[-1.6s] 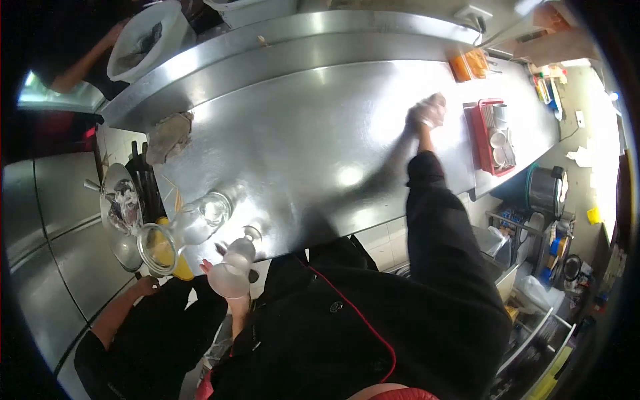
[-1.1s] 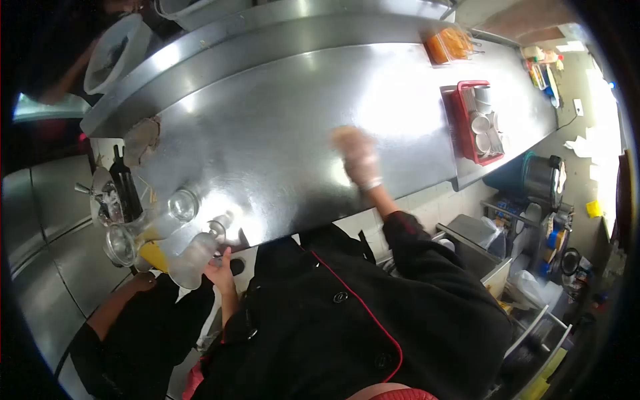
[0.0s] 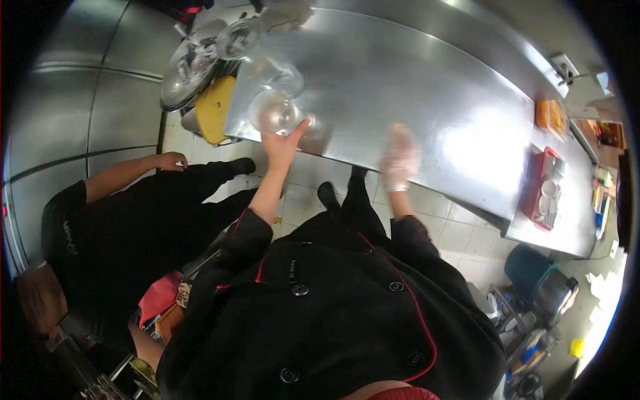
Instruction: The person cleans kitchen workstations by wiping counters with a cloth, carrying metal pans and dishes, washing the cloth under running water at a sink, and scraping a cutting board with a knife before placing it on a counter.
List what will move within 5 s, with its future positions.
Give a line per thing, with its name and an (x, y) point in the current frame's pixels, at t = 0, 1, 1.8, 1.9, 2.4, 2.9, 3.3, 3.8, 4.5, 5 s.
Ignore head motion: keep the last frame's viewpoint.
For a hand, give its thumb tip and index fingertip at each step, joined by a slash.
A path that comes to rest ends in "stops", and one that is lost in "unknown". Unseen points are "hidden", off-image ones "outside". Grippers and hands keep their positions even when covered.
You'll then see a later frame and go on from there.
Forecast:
beige cleaning cloth: (399, 140) (253, 187) (177, 193) (163, 199) (114, 172) (104, 129) (101, 104) (111, 51) (123, 31) (134, 15)
frosted stemmed glass: (275, 115) (287, 109) (325, 90) (325, 90) (325, 90) (325, 90) (325, 90) hidden hidden hidden
clear plastic glove: hidden hidden hidden hidden hidden (107, 116) (108, 88) (120, 41) (143, 10) outside
left hand: (307, 121)/(281, 108) (295, 128)/(274, 108) (159, 184)/(161, 178) (153, 192)/(160, 185) (115, 166)/(116, 163) (101, 126)/(101, 128) (102, 91)/(102, 92) (115, 39)/(115, 40) (129, 21)/(127, 23) (137, 9)/(136, 11)
right hand: (392, 153)/(401, 136) (252, 193)/(246, 188) (180, 197)/(168, 186) (162, 206)/(147, 195) (117, 143)/(121, 144) (108, 117)/(109, 117) (105, 94)/(107, 94) (117, 28)/(118, 20) (146, 6)/(145, 5) outside

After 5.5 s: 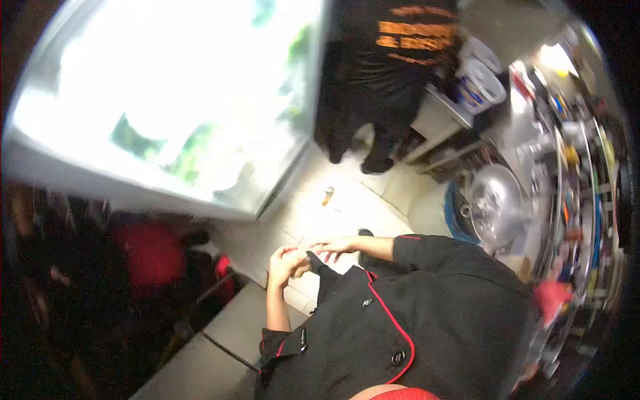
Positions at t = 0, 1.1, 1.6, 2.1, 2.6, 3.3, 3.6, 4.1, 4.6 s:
beige cleaning cloth: (299, 266) (461, 46) (458, 43) (446, 40) (435, 38) (423, 34) (426, 30) (424, 40) (425, 39)
left hand: (299, 250)/(292, 244) (459, 32)/(453, 31) (456, 34)/(442, 33) unknown
right hand: (311, 244)/(306, 240) (482, 12)/(485, 11) outside unknown

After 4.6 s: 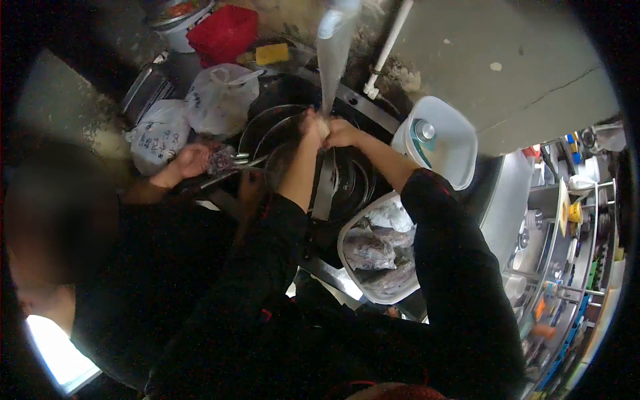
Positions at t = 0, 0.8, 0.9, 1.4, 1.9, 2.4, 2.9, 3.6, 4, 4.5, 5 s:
beige cleaning cloth: (322, 129) (357, 118) (356, 117) (348, 136) (324, 124) (328, 122) (324, 129) (326, 130) (323, 128) (328, 130) (339, 130)
left hand: (308, 109)/(318, 112) (334, 134)/(333, 128) (339, 124)/(336, 117) (328, 120)/(329, 121) (311, 104)/(321, 108) (325, 105)/(319, 113) (314, 114)/(315, 123) (322, 108)/(326, 107) (312, 110)/(314, 105) (326, 118)/(325, 116) (329, 104)/(332, 104)
right hand: (322, 148)/(323, 137) (373, 70)/(372, 69) (382, 72)/(376, 71) (375, 87)/(368, 85) (332, 122)/(330, 118) (316, 134)/(313, 113) (315, 145)/(322, 131) (333, 143)/(328, 130) (316, 135)/(314, 128) (321, 147)/(327, 141) (359, 128)/(357, 119)

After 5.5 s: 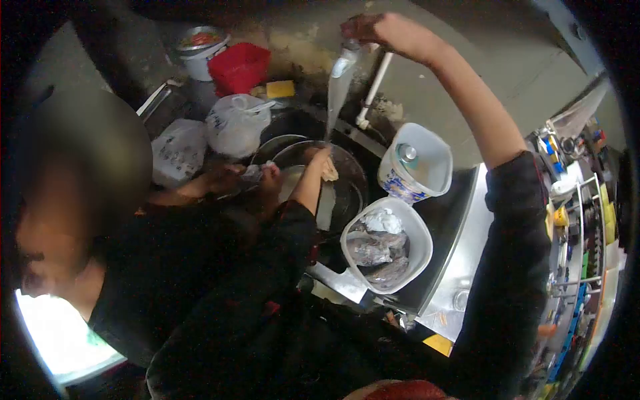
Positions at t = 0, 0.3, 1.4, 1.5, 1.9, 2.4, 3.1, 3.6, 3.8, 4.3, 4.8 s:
beige cleaning cloth: (328, 168) (327, 175) (361, 140) (358, 140) (338, 141) (314, 162) (359, 228) (403, 295) (421, 324) outside outside
white faucet handle: (353, 30) (351, 17) hidden hidden hidden hidden hidden (332, 19) stops
left hand: (333, 155)/(330, 157) (340, 159)/(336, 160) (381, 139)/(377, 129) (369, 131)/(363, 124) (349, 133)/(358, 135) (347, 172)/(350, 175) (401, 144)/(399, 143) (431, 141)/(425, 130) (437, 342)/(442, 321) outside outside
right hand: (370, 37)/(352, 30) (348, 23)/(354, 19) (362, 120)/(351, 127) (361, 119)/(354, 120) (343, 146)/(340, 139) (308, 183)/(304, 177) (344, 168)/(336, 157) (340, 231)/(355, 221) (362, 340)/(382, 322) outside outside

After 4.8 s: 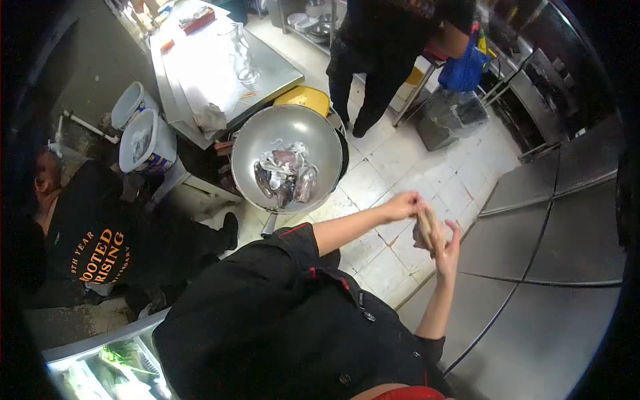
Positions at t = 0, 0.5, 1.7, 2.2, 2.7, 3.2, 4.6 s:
beige cleaning cloth: (429, 230) (428, 105) (322, 35) (249, 1) (222, 46) (220, 27) (182, 47)
left hand: (425, 209)/(423, 209) (427, 91)/(428, 91) (309, 39)/(301, 42) (280, 0)/outside (253, 32)/(254, 33) (246, 34)/(247, 35) (228, 35)/(227, 37)
right hand: (432, 233)/(440, 225) (441, 127)/(443, 122) (328, 15)/(329, 16) outside (238, 47)/(226, 49) (221, 33)/(214, 29) (177, 49)/(170, 49)

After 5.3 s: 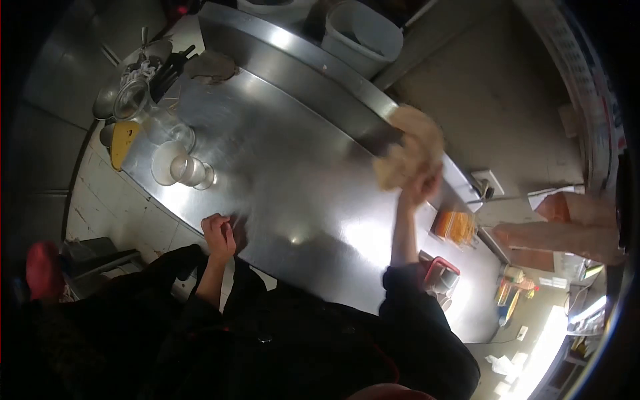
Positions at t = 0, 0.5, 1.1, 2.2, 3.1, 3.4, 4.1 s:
beige cleaning cloth: (410, 150) (326, 69) (398, 182) (436, 182) (410, 179) (367, 158) (311, 143)
right hand: (408, 159)/(412, 142) (293, 70)/(295, 48) (402, 182)/(401, 172) (449, 174)/(465, 189) (414, 179)/(428, 186) (391, 167)/(391, 165) (291, 158)/(303, 145)

